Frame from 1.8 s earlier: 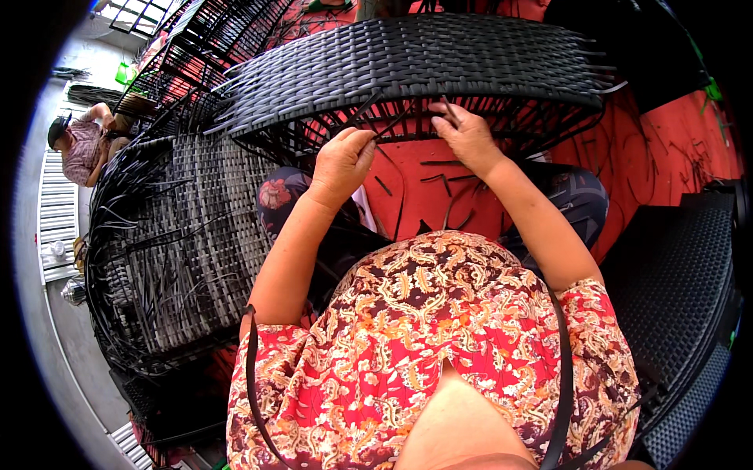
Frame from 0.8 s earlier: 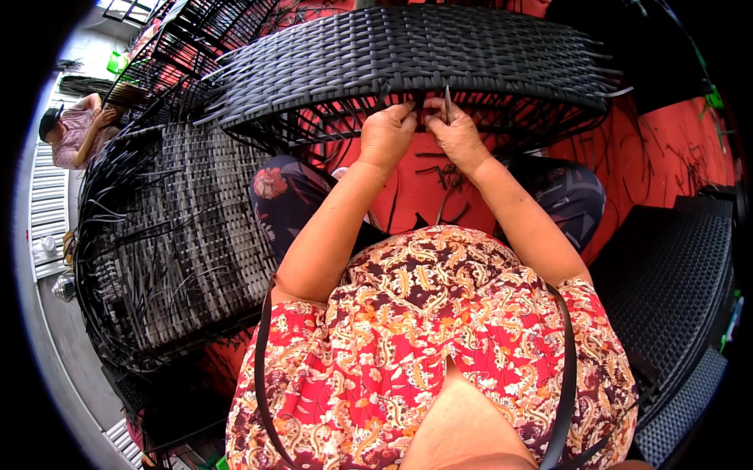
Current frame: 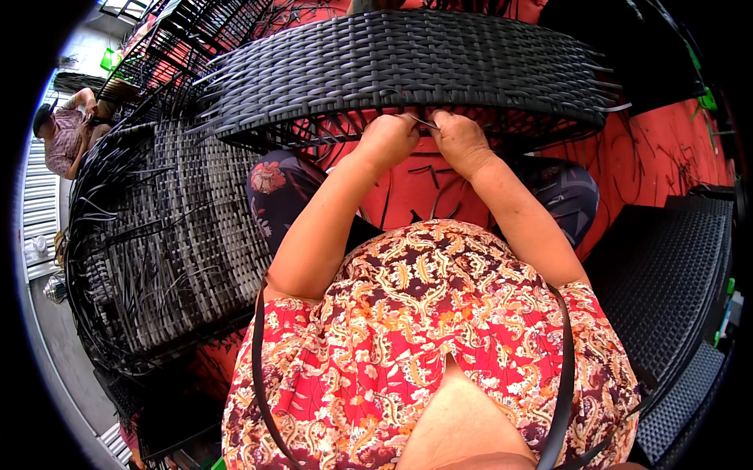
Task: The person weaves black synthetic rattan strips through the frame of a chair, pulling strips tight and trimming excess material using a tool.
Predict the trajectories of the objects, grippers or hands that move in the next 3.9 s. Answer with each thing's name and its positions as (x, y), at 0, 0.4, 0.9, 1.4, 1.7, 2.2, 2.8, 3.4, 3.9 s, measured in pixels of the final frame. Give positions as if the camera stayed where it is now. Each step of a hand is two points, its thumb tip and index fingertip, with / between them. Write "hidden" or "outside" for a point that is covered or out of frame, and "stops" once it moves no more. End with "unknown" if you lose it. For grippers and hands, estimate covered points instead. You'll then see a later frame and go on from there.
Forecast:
small metal knife: (428, 125) (549, 118) (553, 78) (488, 114) (441, 111) (420, 111) (434, 113) (518, 136) (471, 109)
curved black woven chair frame: (406, 61) (404, 51) (407, 49) (411, 52) (414, 50) (425, 47) (426, 49) (410, 45) (410, 50)
black rattan binding strip: (421, 119) (455, 124) (458, 89) (443, 100) (423, 99) (421, 97) (444, 108) (453, 126) (405, 121)
left hand: (407, 132)/(410, 125) (364, 105)/(377, 90) (378, 89)/(387, 79) (388, 92)/(403, 84) (397, 92)/(414, 84) (405, 90)/(419, 83) (407, 95)/(413, 90) (406, 76)/(410, 67) (368, 132)/(364, 127)
right hand: (433, 127)/(432, 120) (525, 126)/(530, 138) (524, 93)/(542, 107) (484, 119)/(488, 108) (424, 117)/(424, 99) (420, 119)/(423, 105) (425, 121)/(424, 114) (494, 137)/(484, 145) (440, 119)/(431, 119)

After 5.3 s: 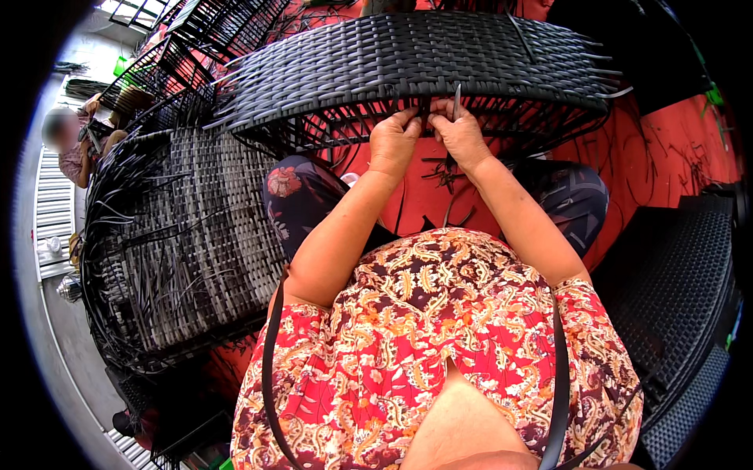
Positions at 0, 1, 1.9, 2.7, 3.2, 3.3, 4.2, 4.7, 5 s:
small metal knife: (458, 103) (435, 125) (514, 121) (574, 33) (582, 30) (584, 30) (570, 38) (503, 93) (461, 130)
curved black woven chair frame: (418, 59) (414, 65) (424, 55) (397, 57) (367, 56) (368, 55) (371, 50) (422, 58) (426, 58)
black rattan binding strip: (424, 114) (428, 117) (490, 129) (500, 73) (502, 79) (503, 79) (501, 78) (470, 106) (447, 109)
left hand: (418, 120)/(415, 111) (423, 128)/(429, 128) (389, 97)/(401, 88) (400, 93)/(405, 87) (417, 103)/(425, 97) (420, 103)/(427, 96) (432, 102)/(433, 95) stops
right hand: (430, 115)/(427, 110) (441, 126)/(442, 121) (498, 141)/(507, 144) (548, 49)/(556, 63) (561, 47)/(562, 56) (562, 48)/(565, 58) (554, 59)/(574, 69) (516, 124)/(517, 113) (457, 129)/(460, 110)

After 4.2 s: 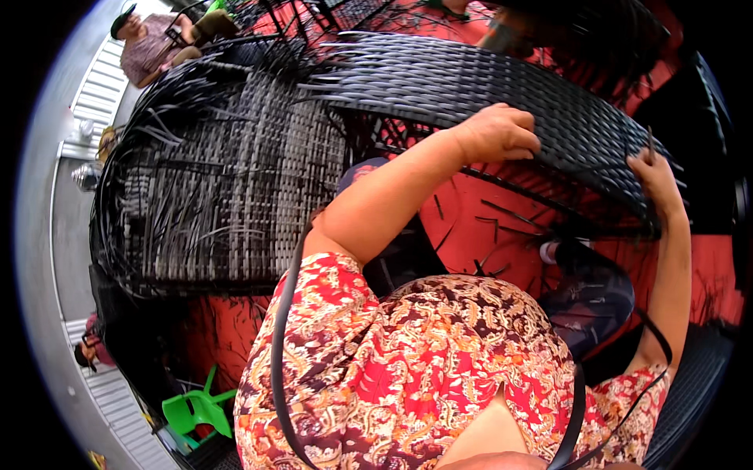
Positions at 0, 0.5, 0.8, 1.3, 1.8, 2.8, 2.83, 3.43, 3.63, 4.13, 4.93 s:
small metal knife: (651, 147) (584, 173) (539, 190) (541, 171) (537, 173) (569, 140) (571, 139) (556, 144) (559, 156) (565, 167) (531, 168)
curved black woven chair frame: (497, 89) (535, 116) (538, 117) (528, 109) (537, 113) (531, 109) (531, 108) (525, 109) (523, 114) (524, 134) (522, 129)
black rattan binding strip: (588, 160) (558, 174) (536, 168) (541, 160) (540, 163) (545, 154) (545, 153) (544, 156) (545, 166) (605, 225) (558, 255)
left hand: (529, 158)/(533, 152) (529, 156)/(531, 149) (532, 157)/(533, 151) (537, 151)/(535, 145) (536, 154)/(533, 147) (537, 145)/(530, 139) (537, 145)/(530, 138) (534, 152)/(533, 146) (533, 162)/(533, 155) (532, 183)/(526, 175) (518, 171)/(513, 162)
right hand: (632, 159)/(644, 173) (588, 203)/(592, 194) (536, 188)/(544, 172) (538, 171)/(548, 173) (539, 180)/(547, 177) (558, 149)/(561, 153) (558, 149)/(560, 154) (553, 166)/(558, 170) (552, 183)/(557, 188) (552, 195)/(557, 201) (534, 178)/(538, 181)

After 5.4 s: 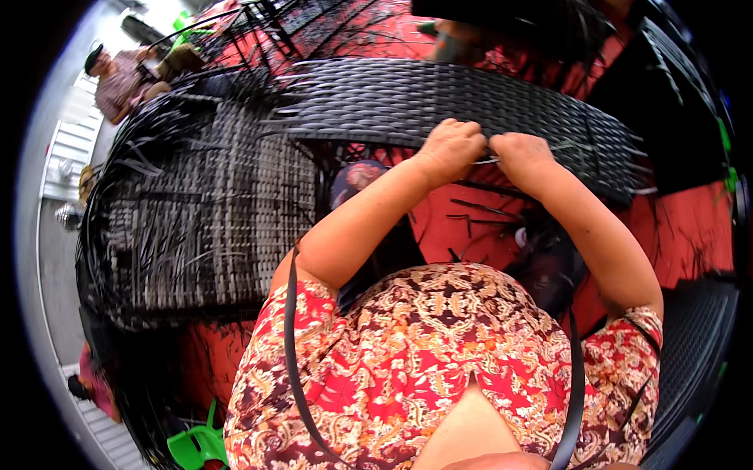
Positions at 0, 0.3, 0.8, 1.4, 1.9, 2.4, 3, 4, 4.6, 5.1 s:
small metal knife: (487, 161) (483, 172) (485, 186) (492, 174) (498, 172) (486, 189) (488, 187) (482, 182) (496, 166) (505, 164)
curved black woven chair frame: (465, 108) (473, 116) (466, 121) (444, 120) (479, 125) (474, 127) (473, 124) (481, 121) (488, 121) (482, 119)
black rattan binding strip: (488, 148) (486, 158) (488, 163) (490, 169) (484, 175) (476, 181) (475, 181) (470, 170) (477, 164) (484, 165)
left hand: (476, 159)/(480, 152) (481, 157)/(477, 153) (471, 178)/(481, 179) (475, 173)/(477, 168) (476, 168)/(477, 165) (470, 173)/(476, 168) (460, 176)/(470, 175) (461, 169)/(466, 166) (466, 154)/(468, 148) (467, 157)/(470, 151)
right hand: (500, 156)/(502, 154) (500, 165)/(496, 160) (500, 182)/(496, 178) (493, 174)/(498, 175) (497, 178)/(502, 179) (491, 192)/(493, 188) (485, 186)/(487, 186) (477, 185)/(474, 170) (485, 175)/(486, 179) (496, 177)/(496, 184)

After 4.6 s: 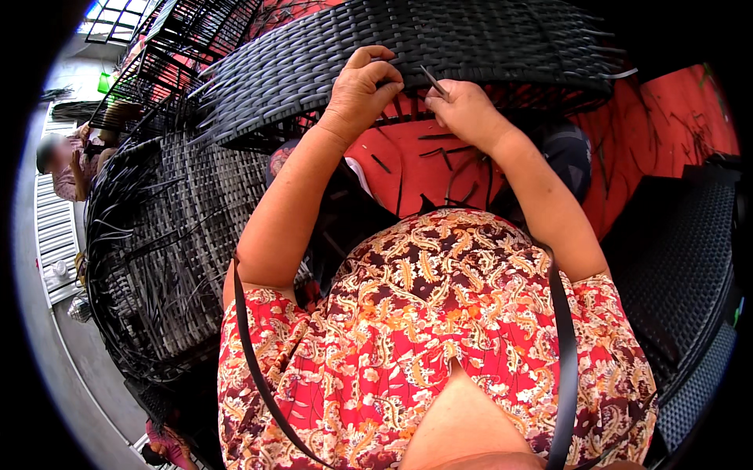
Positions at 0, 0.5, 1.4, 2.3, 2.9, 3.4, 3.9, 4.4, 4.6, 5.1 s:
small metal knife: (438, 86) (447, 81) (418, 101) (439, 44) (522, 22) (499, 77) (692, 394) hidden hidden (551, 123)
curved black woven chair frame: (406, 41) (397, 42) (404, 42) (390, 43) (384, 28) (390, 26) stops
black rattan binding strip: (414, 92) (422, 89) (403, 92) (409, 73) (444, 55) (486, 87) (450, 96) (464, 104) (458, 108) (501, 116)
loose black rattan strip: hidden hidden (591, 369) (591, 369) (591, 369) (591, 369) (591, 369) (568, 466) (577, 433) (584, 370)
left hand: (398, 86)/(397, 78) (399, 88)/(399, 81) (392, 87)/(392, 79) (386, 63)/(380, 48) (368, 55)/(371, 44) (467, 102)/(476, 75) (433, 112)/(435, 110) (441, 124)/(442, 124) (436, 129)/(436, 124) (479, 127)/(486, 115)
right hand: (429, 100)/(432, 104) (442, 98)/(446, 106) (415, 108)/(409, 100) (425, 67)/(444, 79) (508, 44)/(522, 51) (507, 87)/(523, 87) (619, 437)/(604, 449) outside outside (517, 124)/(511, 121)

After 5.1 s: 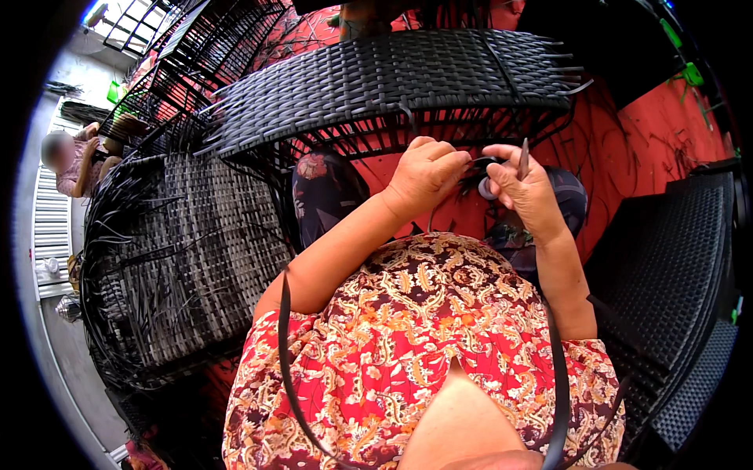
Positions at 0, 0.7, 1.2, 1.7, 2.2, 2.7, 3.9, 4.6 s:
small metal knife: (524, 164) (487, 122) (434, 186) (545, 253) (589, 296) (614, 319) (629, 360) (623, 386)
black rattan binding strip: (480, 160) (413, 146) (445, 156) (435, 156) (428, 150) (424, 148) (419, 155) (421, 156)
loose black rattan strip: (560, 382) (447, 236) (421, 233) (479, 328) (522, 380) (548, 409) (671, 226) hidden
left hand: (461, 170)/(467, 159) (403, 161)/(401, 155) (427, 167)/(423, 162) (422, 164)/(417, 159) (416, 160)/(412, 155) stops
right hand: (493, 167)/(489, 164) (454, 145)/(432, 148) (414, 216)/(415, 214) (490, 292)/(464, 279) (504, 334)/(491, 329) (537, 366)/(522, 370) (571, 446)/outside (583, 456)/outside

